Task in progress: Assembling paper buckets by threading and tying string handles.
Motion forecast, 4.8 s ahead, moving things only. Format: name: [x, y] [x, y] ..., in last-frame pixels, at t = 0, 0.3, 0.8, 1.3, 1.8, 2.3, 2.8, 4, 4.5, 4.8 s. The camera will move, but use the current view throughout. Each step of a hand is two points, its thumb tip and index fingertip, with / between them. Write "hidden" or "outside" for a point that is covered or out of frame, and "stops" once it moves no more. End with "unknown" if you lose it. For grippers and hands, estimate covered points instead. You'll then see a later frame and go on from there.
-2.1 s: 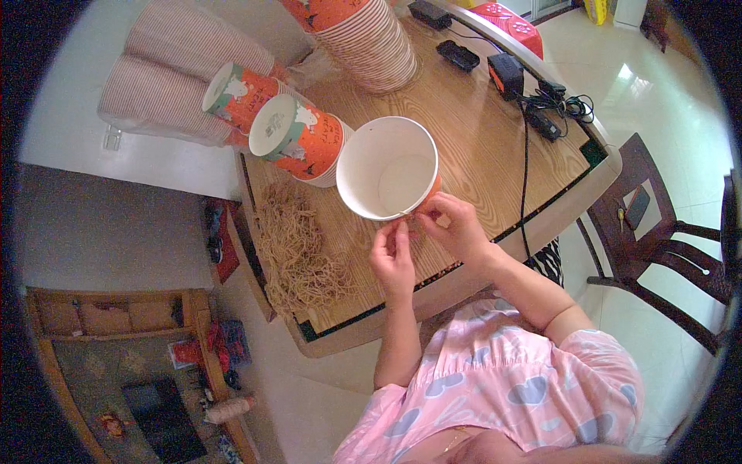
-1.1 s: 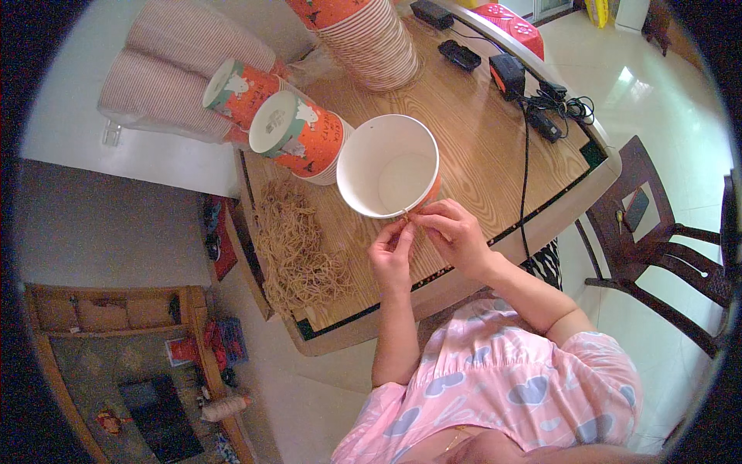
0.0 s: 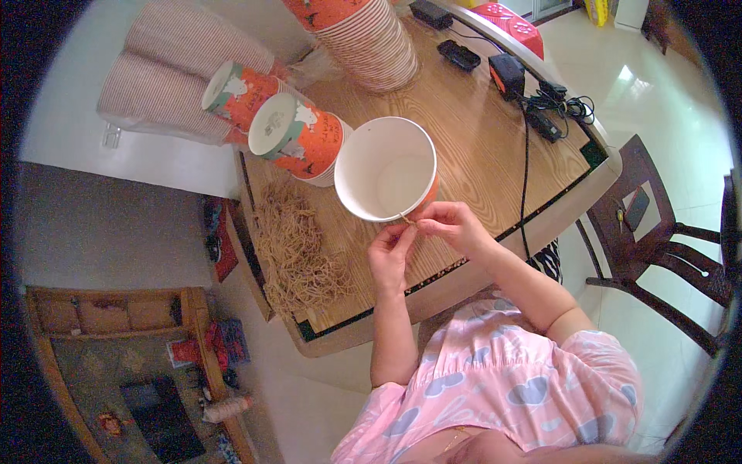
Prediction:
piece of tan twine: [410, 222] [411, 223] [410, 226] [409, 225] [412, 223] [416, 220] [421, 214] [425, 210] [429, 213] [430, 215]
left hand: [411, 227]/[409, 226] [408, 230]/[405, 230] [410, 233]/[408, 231] [418, 236]/[415, 234] [410, 227]/[405, 225] [414, 231]/[412, 228] [414, 228]/[411, 224] [416, 209]/[417, 204] [422, 212]/[426, 208] [418, 212]/[424, 210]
right hand: [420, 224]/[419, 226] [418, 222]/[421, 227] [420, 227]/[422, 231] [419, 231]/[423, 227] [420, 234]/[421, 222] [423, 232]/[417, 220] [426, 220]/[424, 215] [432, 222]/[434, 223] stops

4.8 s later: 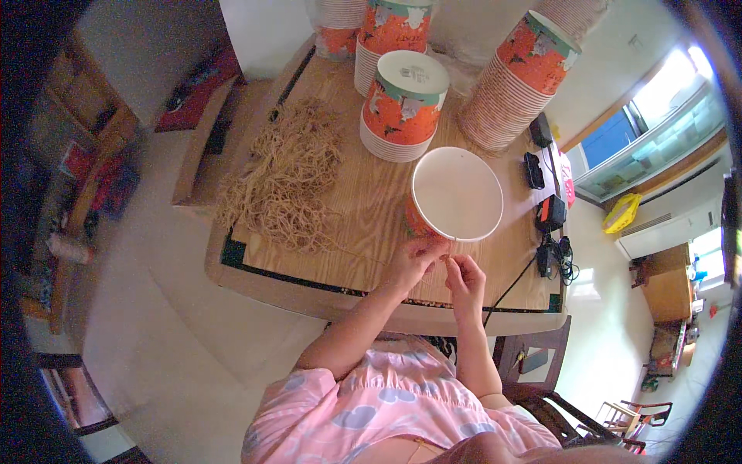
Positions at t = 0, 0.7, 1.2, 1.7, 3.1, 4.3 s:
left hand: [444, 245]/[446, 248] [448, 261]/[449, 256] [450, 261]/[450, 256] [451, 261]/[451, 257] [439, 259]/[437, 252] [450, 254]/[449, 254]

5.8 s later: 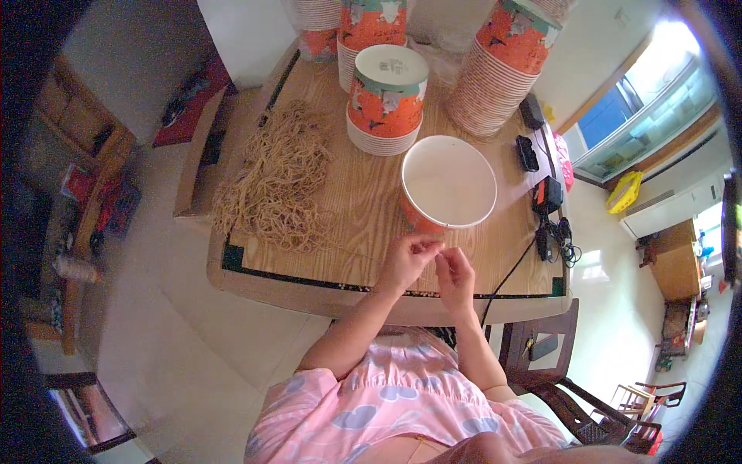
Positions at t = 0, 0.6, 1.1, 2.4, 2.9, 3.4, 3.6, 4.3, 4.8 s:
orange paper bucket with white interior: [448, 184] [450, 181] [449, 180] [452, 181] [451, 183] [449, 184] [447, 186] [464, 186] [455, 177]
piece of tan twine: [442, 246] [435, 250] [435, 250] [438, 241] [442, 250] [449, 249] [451, 251] [436, 237] [457, 229]
left hand: [440, 249]/[439, 248] [436, 226]/[439, 228] [439, 229]/[440, 228] [430, 228]/[429, 230] [430, 227]/[438, 237] [447, 242]/[454, 241] [449, 239]/[454, 239] [428, 234]/[428, 222] [447, 223]/[450, 221]
right hand: [440, 257]/[441, 262] [438, 270]/[438, 273] [433, 266]/[435, 270] [444, 262]/[438, 266] [444, 266]/[438, 265] [452, 268]/[442, 268] [454, 266]/[445, 269] [448, 247]/[447, 245] [458, 238]/[457, 237]

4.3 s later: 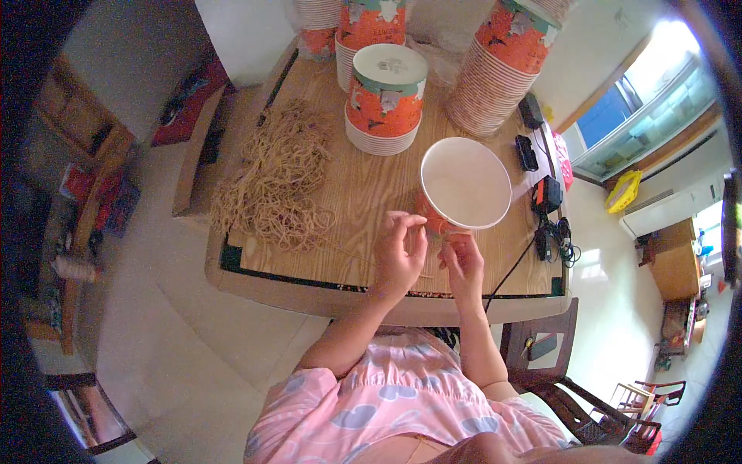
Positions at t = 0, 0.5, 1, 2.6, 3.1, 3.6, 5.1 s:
orange paper bucket with white interior: [464, 186] [455, 176] [458, 177] [420, 214] [429, 217] [439, 238] [447, 253]
piece of tan twine: [436, 237] [457, 228] [460, 227] [390, 169] [376, 117] [422, 189] [447, 211]
left hand: [428, 234]/[428, 222] [447, 223]/[449, 221] [449, 224]/[452, 219] [375, 185]/[376, 193] [335, 203]/[332, 194] [399, 215]/[403, 197] [408, 246]/[421, 221]
right hand: [448, 246]/[447, 244] [458, 237]/[456, 236] [452, 237]/[451, 234] [573, 319]/[563, 320] [513, 90]/[497, 75] [476, 259]/[476, 255] [449, 306]/[445, 298]

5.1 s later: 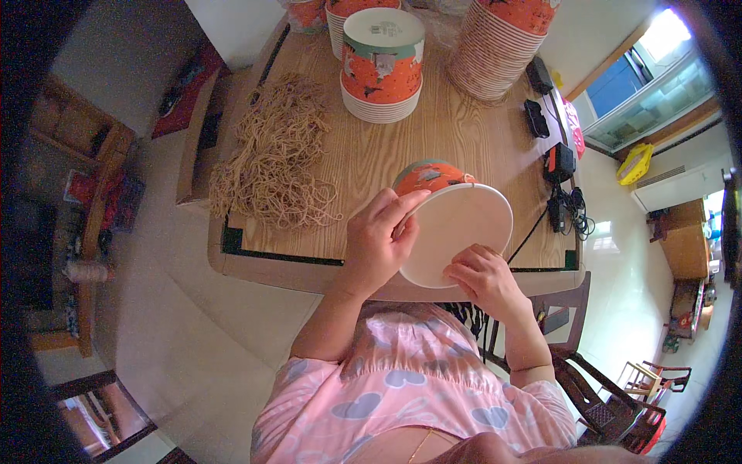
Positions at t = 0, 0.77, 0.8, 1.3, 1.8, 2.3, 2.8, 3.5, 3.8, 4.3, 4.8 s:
orange paper bucket with white interior: [453, 226] [449, 222] [449, 221] [447, 166] [442, 162] [446, 175] stops
piece of tan twine: [446, 181] [437, 172] [435, 170] [413, 212] [428, 215] [448, 235] [445, 250] [449, 247] [457, 244] [449, 248] [450, 246]
left hand: [411, 219]/[424, 192] [406, 212]/[415, 186] [405, 210]/[414, 184] [392, 208]/[391, 206] [433, 224]/[435, 224] [438, 245]/[436, 245] [437, 280]/[435, 275] [434, 254]/[434, 254] [441, 255]/[440, 257] [430, 245]/[428, 250] [442, 268]/[442, 262]
right hand: [458, 282]/[453, 273] [454, 285]/[448, 275] [454, 286]/[447, 276] [455, 229]/[450, 219] [450, 226]/[444, 206] [468, 255]/[465, 243] [448, 259]/[450, 250] [452, 289]/[449, 283] [435, 275]/[441, 259] [442, 274]/[438, 281] [441, 265]/[445, 265]

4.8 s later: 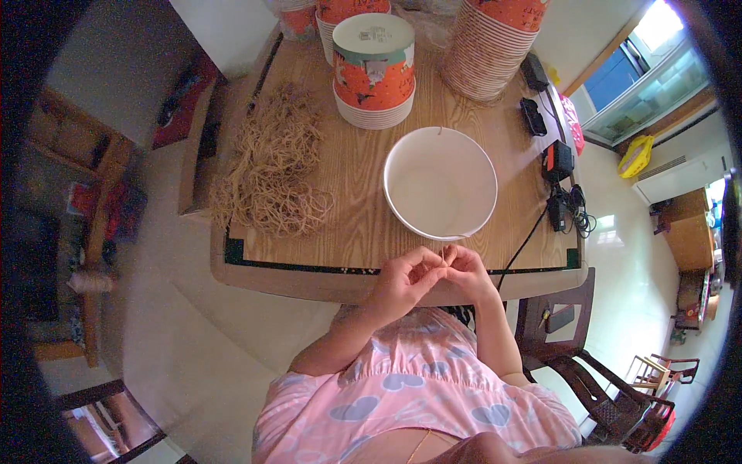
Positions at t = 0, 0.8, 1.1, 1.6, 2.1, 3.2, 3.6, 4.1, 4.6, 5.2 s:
orange paper bucket with white interior: [441, 184] [438, 195] [428, 194] [426, 193] [413, 190] [427, 185] [435, 188] stops
piece of tan twine: [444, 254] [466, 257] [482, 173] [413, 215] [398, 224] [399, 215] [403, 215] [410, 206] [431, 218] [437, 217]
left hand: [440, 273]/[440, 267] [466, 286]/[471, 274] [525, 249]/[537, 203] [421, 289]/[427, 284] [418, 260]/[418, 248] [426, 250]/[428, 248] [427, 253]/[428, 248] [429, 250]/[426, 245] [428, 263]/[428, 255] [424, 268]/[428, 256]
right hand: [440, 270]/[444, 269] [438, 268]/[433, 263] [436, 268]/[434, 258] [431, 266]/[426, 264] [437, 262]/[432, 264] [438, 260]/[441, 264] [449, 251]/[440, 244] [447, 248]/[444, 248] [445, 255]/[447, 253] [439, 255]/[440, 250]

